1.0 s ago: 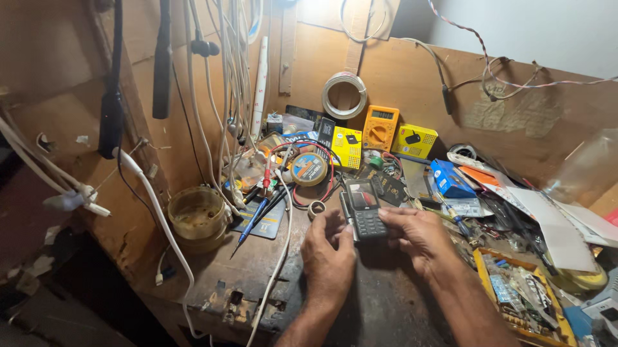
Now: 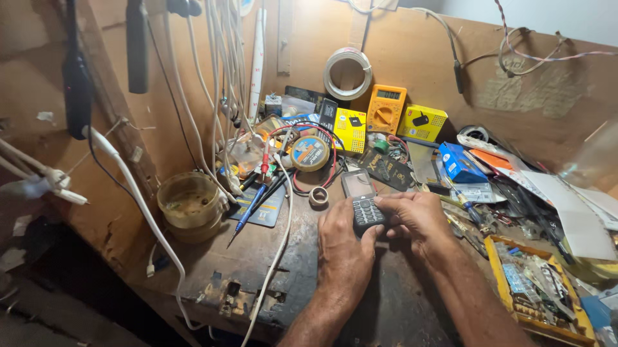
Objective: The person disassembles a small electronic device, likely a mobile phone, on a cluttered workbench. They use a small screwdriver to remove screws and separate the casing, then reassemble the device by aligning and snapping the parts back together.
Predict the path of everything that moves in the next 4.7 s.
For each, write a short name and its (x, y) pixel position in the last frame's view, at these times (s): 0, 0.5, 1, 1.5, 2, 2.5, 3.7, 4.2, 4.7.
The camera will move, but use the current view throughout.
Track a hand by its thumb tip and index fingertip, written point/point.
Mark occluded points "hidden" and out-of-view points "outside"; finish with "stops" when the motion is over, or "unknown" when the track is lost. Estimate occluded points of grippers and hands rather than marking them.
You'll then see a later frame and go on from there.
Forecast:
left hand: (375, 230)/(353, 199) (378, 225)/(354, 198) (379, 224)/(354, 196) (379, 226)/(356, 197) (376, 225)/(354, 196) (333, 208)/(329, 192) (336, 172)/(360, 170) (332, 174)/(356, 171) (339, 177)/(359, 172)
right hand: (378, 200)/(377, 202) (381, 199)/(381, 202) (382, 197)/(382, 200) (380, 197)/(383, 200) (380, 199)/(385, 206) (357, 204)/(389, 195) (360, 217)/(376, 199) (359, 214)/(377, 184) (357, 213)/(381, 182)

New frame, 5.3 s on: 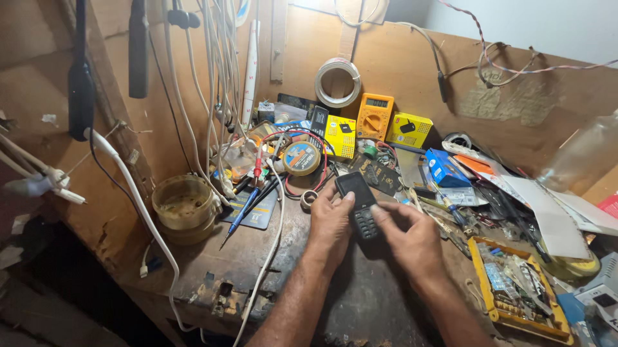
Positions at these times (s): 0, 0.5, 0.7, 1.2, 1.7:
black keypad mobile phone: (360, 206) (361, 208) (362, 208) (370, 214) (370, 221)
left hand: (352, 193)/(353, 179) (351, 195)/(352, 181) (353, 196)/(356, 182) (362, 193)/(366, 183) (358, 189)/(362, 189)
right hand: (374, 211)/(374, 205) (382, 218)/(381, 223) (384, 219)/(382, 224) (378, 181)/(375, 185) (379, 186)/(380, 189)

